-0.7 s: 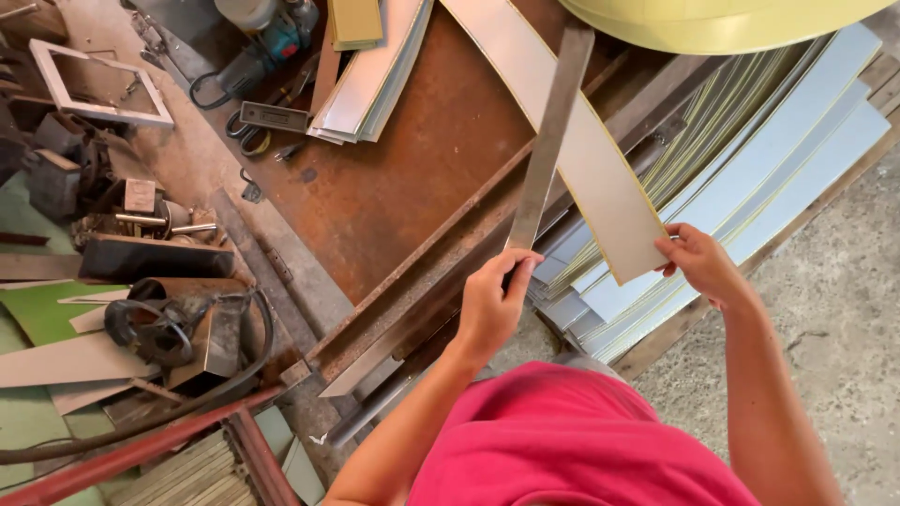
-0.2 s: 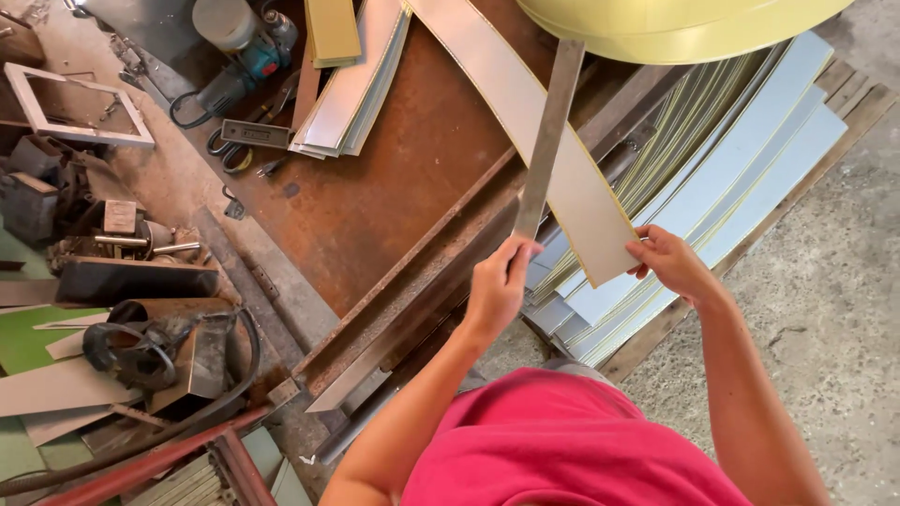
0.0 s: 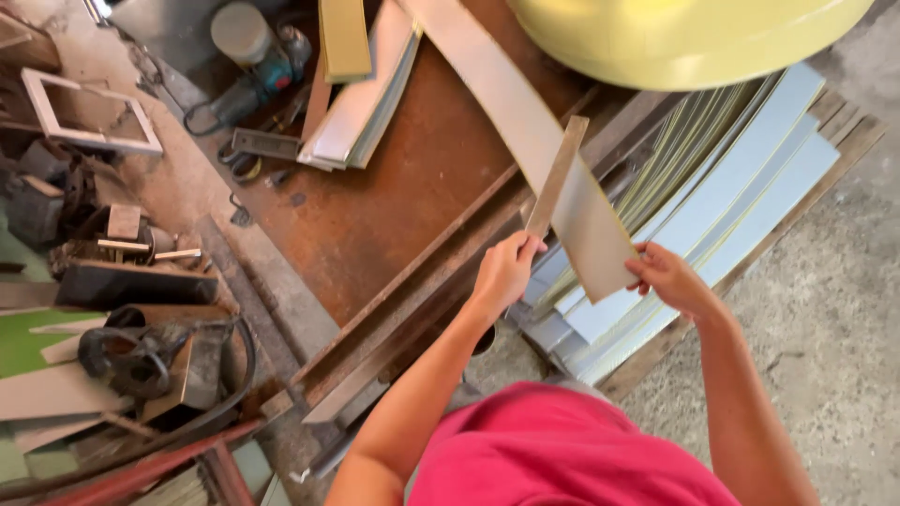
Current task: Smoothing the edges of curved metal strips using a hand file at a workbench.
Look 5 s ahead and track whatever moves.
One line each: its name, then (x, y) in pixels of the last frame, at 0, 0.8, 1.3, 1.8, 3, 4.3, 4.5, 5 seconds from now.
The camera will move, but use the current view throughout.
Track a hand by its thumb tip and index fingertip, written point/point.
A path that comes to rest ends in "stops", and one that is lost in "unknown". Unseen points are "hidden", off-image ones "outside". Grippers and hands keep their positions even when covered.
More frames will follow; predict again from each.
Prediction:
flat metal hand file: (555, 180) (565, 168) (586, 136) (551, 160) (529, 214) (403, 248) (417, 249) (378, 286)
curved silver metal strip with yellow edges: (527, 126) (537, 140) (535, 145) (530, 140) (514, 157) (488, 112) (449, 54) (416, 12)
left hand: (535, 241)/(543, 252) (540, 265)/(541, 271) (546, 245)/(546, 248) (531, 237)/(538, 247) (520, 283)/(518, 281) (424, 313)/(424, 314) (434, 317)/(432, 320) (404, 318)/(416, 319)
right hand: (628, 263)/(623, 260) (653, 285)/(643, 287) (652, 270)/(644, 276) (659, 267)/(649, 277) (621, 277)/(618, 273) (584, 256)/(571, 233) (515, 212)/(506, 197) (391, 159)/(410, 138)

